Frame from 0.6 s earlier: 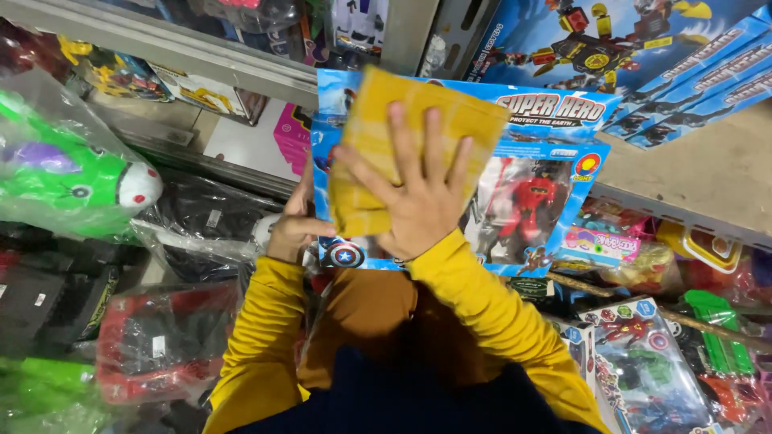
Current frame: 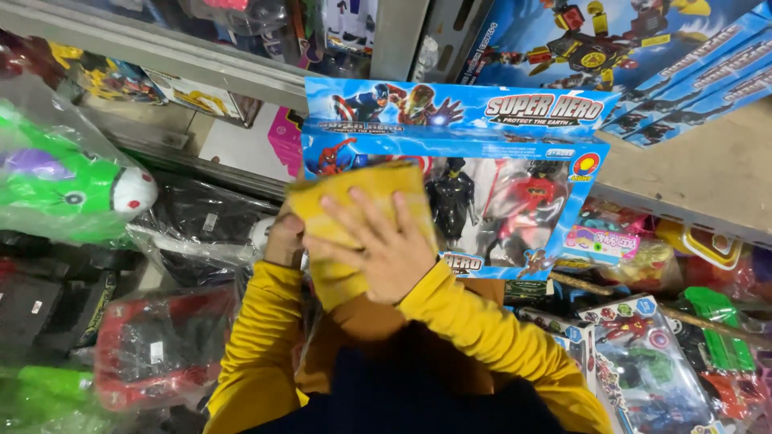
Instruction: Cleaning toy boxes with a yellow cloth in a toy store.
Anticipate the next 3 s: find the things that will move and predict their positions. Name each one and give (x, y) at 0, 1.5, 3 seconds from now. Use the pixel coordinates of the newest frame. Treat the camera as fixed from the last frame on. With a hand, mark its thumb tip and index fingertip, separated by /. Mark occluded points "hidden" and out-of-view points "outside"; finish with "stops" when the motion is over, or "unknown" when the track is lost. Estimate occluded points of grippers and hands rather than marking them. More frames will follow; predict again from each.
yellow cloth: (359, 229) (508, 235) (391, 150)
left hand: (298, 216)/(331, 149) (329, 218)/(321, 148) (314, 230)/(319, 154)
right hand: (360, 265)/(306, 234) (451, 256)/(476, 214) (339, 214)/(307, 176)

